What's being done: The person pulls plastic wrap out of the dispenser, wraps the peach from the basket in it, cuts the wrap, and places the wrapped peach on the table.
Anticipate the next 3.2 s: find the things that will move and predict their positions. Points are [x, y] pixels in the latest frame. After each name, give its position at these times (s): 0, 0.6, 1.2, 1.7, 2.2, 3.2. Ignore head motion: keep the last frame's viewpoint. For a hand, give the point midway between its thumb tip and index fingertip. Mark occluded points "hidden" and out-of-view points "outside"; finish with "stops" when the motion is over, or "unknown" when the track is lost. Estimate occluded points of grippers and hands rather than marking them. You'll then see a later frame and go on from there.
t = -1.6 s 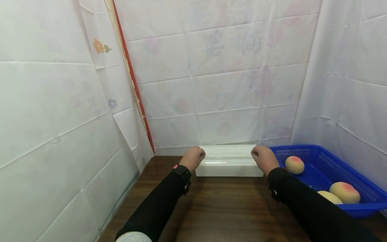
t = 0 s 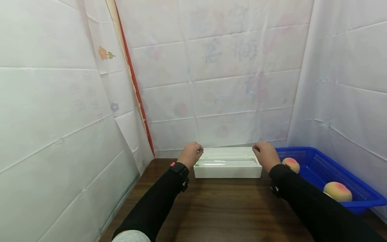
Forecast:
left hand: [198, 152] [198, 153] [198, 152] [197, 153] [197, 153] [197, 161]
right hand: [249, 150] [250, 150] [251, 151] [251, 150] [253, 150] [256, 156]

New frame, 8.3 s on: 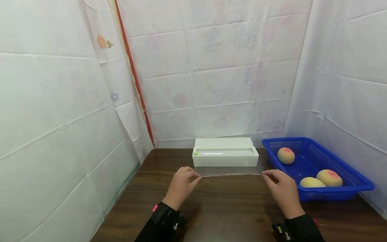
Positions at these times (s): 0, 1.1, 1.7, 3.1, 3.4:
clear plastic wrap: [229, 167] [230, 170] [229, 157] [228, 141] [229, 140]
left hand: [195, 180] [195, 185] [194, 162] [192, 132] [192, 132]
right hand: [259, 175] [260, 181] [260, 156] [259, 127] [260, 126]

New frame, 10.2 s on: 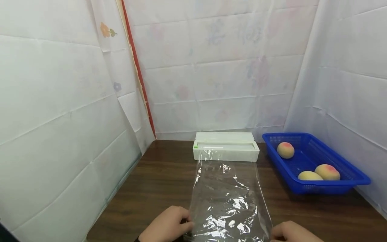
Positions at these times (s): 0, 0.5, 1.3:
left hand: [187, 229] [192, 199] unknown
right hand: outside [259, 210] unknown

